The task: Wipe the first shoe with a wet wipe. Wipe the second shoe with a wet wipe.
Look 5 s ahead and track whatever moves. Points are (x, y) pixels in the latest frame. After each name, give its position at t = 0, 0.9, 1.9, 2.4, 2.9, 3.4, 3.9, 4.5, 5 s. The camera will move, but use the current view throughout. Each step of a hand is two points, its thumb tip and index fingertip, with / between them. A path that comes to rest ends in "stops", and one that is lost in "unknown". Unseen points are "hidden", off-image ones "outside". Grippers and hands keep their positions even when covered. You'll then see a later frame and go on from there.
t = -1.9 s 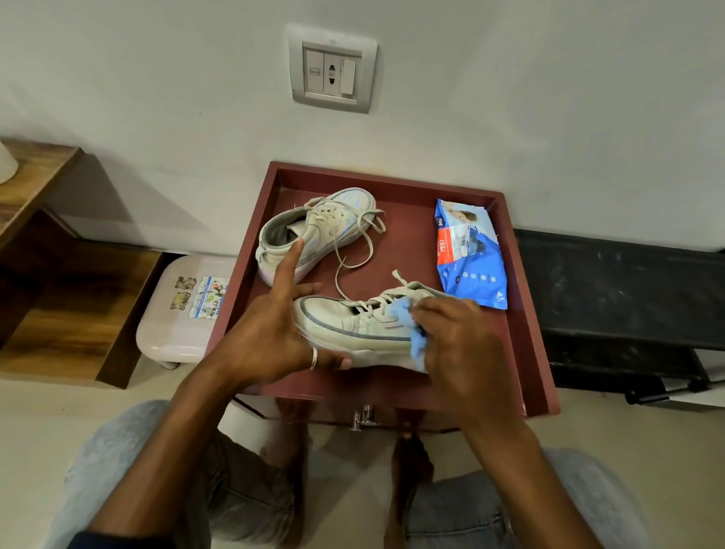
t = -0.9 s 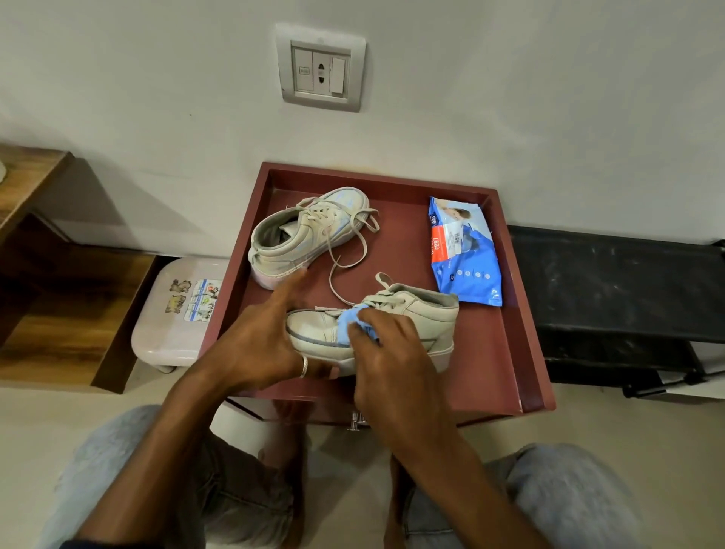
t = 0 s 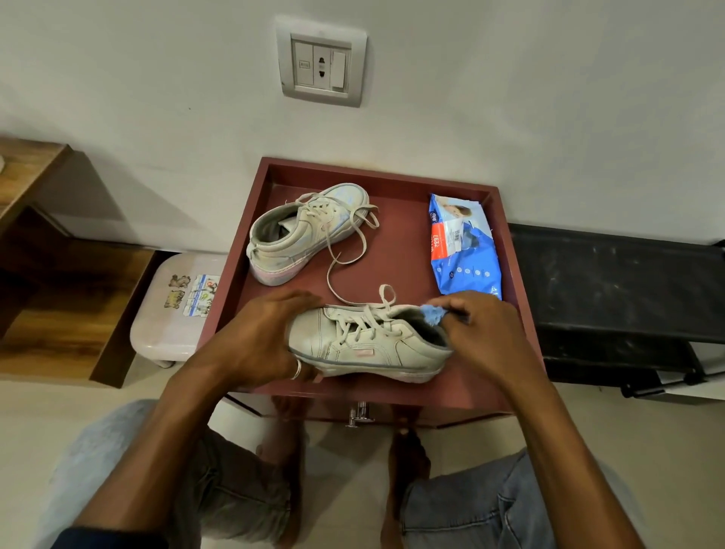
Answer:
white sneaker: (369, 340) (369, 328) (364, 317) (357, 319) (375, 318) (367, 315) (365, 311) (392, 318) (392, 294)
white sneaker with blue smudges: (308, 231) (308, 231) (308, 231) (308, 231) (308, 231) (308, 231) (308, 231) (308, 231) (297, 240)
crumpled blue wet wipe: (433, 314) (414, 279) (390, 296) (354, 294) (415, 292) (456, 314) (426, 311) (441, 315) (440, 294)
left hand: (316, 377)/(322, 297) (321, 366)/(323, 281) (313, 344)/(324, 277) (314, 345)/(323, 273) (306, 341)/(323, 275) (306, 344)/(316, 271) (304, 341)/(316, 266) (307, 311)/(284, 241) (285, 302)/(268, 269)
right hand: (442, 310)/(426, 302) (434, 274)/(418, 253) (409, 294)/(390, 285) (364, 281)/(347, 275) (440, 291)/(413, 283) (461, 303)/(457, 297) (422, 332)/(405, 291) (430, 308)/(436, 329) (427, 288)/(432, 308)

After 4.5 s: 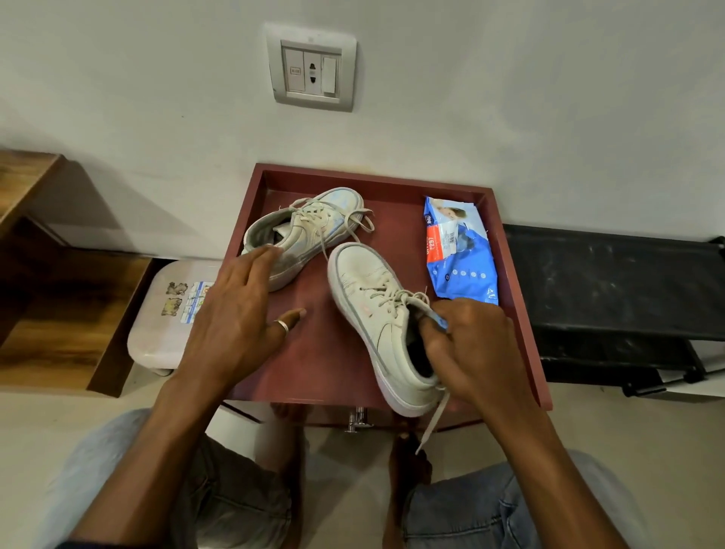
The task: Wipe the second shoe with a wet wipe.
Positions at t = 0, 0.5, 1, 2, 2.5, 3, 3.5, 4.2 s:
white sneaker: (385, 323) (385, 298) (381, 261) (384, 260) (384, 260) (384, 260) (376, 252) (316, 238)
white sneaker with blue smudges: (304, 233) (290, 246) (280, 265) (289, 313) (292, 323) (296, 310) (291, 294) (179, 165)
crumpled blue wet wipe: (435, 318) (433, 298) (412, 308) (359, 335) (352, 323) (346, 313) (314, 310) (270, 306)
left hand: (301, 317)/(277, 248) (279, 308)/(261, 275) (284, 274)/(262, 263) (292, 343)/(269, 326) (268, 326)/(237, 310) (295, 310)/(262, 298) (325, 349)/(291, 337) (186, 254)/(176, 261)
right hand: (424, 312)/(430, 332) (421, 291)/(426, 312) (411, 251)/(412, 268) (364, 330)/(357, 311) (339, 374)/(324, 379) (354, 314)/(342, 300) (373, 294)/(390, 244) (268, 296)/(257, 257)

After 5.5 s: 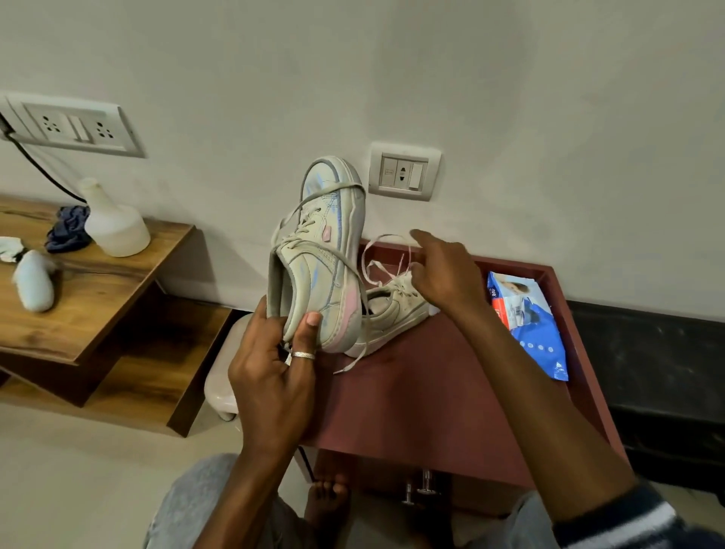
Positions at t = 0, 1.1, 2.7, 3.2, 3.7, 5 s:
white sneaker: (391, 311) hidden (407, 297) stops
white sneaker with blue smudges: (319, 258) (419, 303) (505, 376) (615, 374) (442, 359) (404, 368)
crumpled blue wet wipe: hidden (513, 366) (643, 454) (714, 466) (544, 412) (409, 333)
left hand: (308, 318)/(304, 308) (380, 367)/(366, 351) (391, 373)/(389, 358) (527, 385)/(505, 347) (383, 325)/(391, 321) (376, 312)/(394, 318)
right hand: (420, 263)/(415, 231) (476, 320)/(474, 329) outside/(612, 327) outside/(657, 312) (526, 338)/(514, 357) (399, 343)/(406, 321)

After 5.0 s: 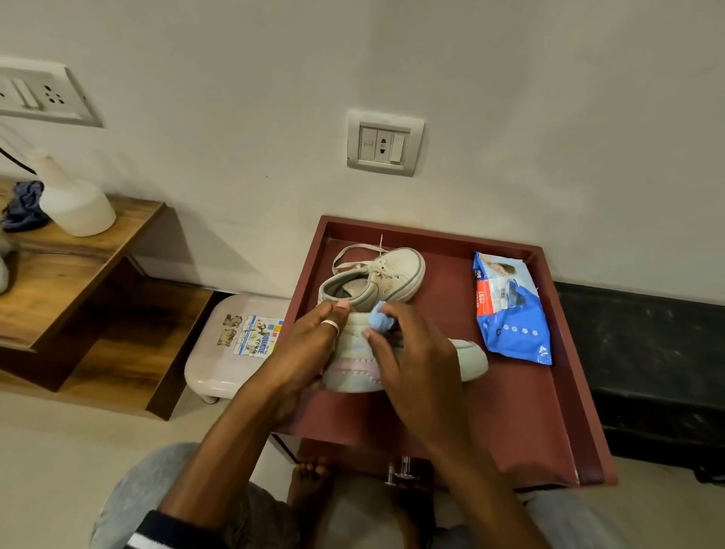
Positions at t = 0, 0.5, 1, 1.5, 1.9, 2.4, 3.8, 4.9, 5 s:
white sneaker with blue smudges: (376, 355) (381, 355) (387, 352) (404, 348) (409, 349) (411, 350) (386, 351) (404, 347) (383, 349)
crumpled blue wet wipe: (381, 318) (390, 316) (367, 321) (358, 316) (359, 319) (357, 325) (403, 325) (369, 322) (366, 322)
right hand: (370, 329)/(379, 306) (406, 346)/(389, 316) (380, 357)/(368, 322) (363, 360)/(354, 321) (360, 362)/(356, 327) (361, 372)/(347, 343) (420, 360)/(407, 331) (349, 370)/(332, 345) (391, 358)/(373, 332)

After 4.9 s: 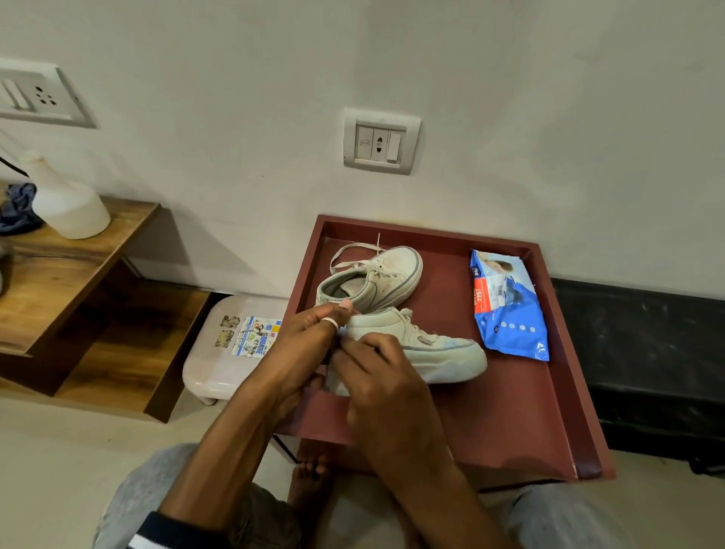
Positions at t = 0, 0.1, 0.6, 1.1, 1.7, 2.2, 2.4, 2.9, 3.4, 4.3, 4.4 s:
white sneaker with blue smudges: (404, 346) (383, 349) (392, 351) (393, 348) (397, 343) (385, 350) (392, 349) (394, 352) (390, 354) stops
crumpled blue wet wipe: (369, 322) (366, 322) (411, 328) (426, 339) (363, 319) (382, 327) (424, 333) (416, 328) (404, 318) (401, 323) (396, 322)
left hand: (351, 305)/(367, 309) (349, 302)/(365, 309) (357, 304)/(367, 318) (352, 299)/(362, 311) (349, 300)/(360, 316) (349, 298)/(360, 314) (353, 300)/(365, 312) (358, 305)/(369, 318) (313, 271)/(366, 315) (332, 275)/(357, 314) (355, 285)/(371, 307)
right hand: (350, 371)/(332, 345) (391, 358)/(373, 332) (425, 359)/(412, 338) (438, 365)/(428, 346) (378, 365)/(367, 334) (402, 369)/(387, 341) (431, 356)/(425, 340) (420, 360)/(412, 341) (419, 348)/(409, 325) (411, 358)/(404, 330) (403, 357)/(397, 331)

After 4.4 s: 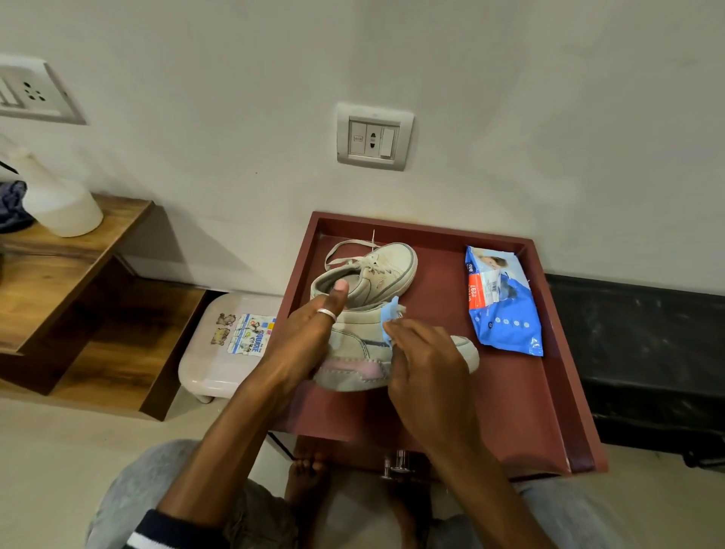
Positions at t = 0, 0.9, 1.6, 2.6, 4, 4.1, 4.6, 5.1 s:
crumpled blue wet wipe: (390, 318) (417, 328) (389, 326) (402, 329) (450, 341) (437, 327) (459, 348) (459, 340)
left hand: (348, 281)/(364, 303) (368, 314)/(347, 303) (379, 343)/(339, 306) (372, 326)/(335, 307) (369, 323)/(339, 304) (370, 326)/(340, 305) (366, 333)/(337, 310) (364, 342)/(332, 306)
right hand: (397, 353)/(391, 327) (423, 354)/(419, 333) (398, 349)/(390, 341) (413, 343)/(407, 336) (451, 348)/(454, 350) (442, 344)/(443, 336) (468, 343)/(464, 343) (468, 336)/(462, 323)

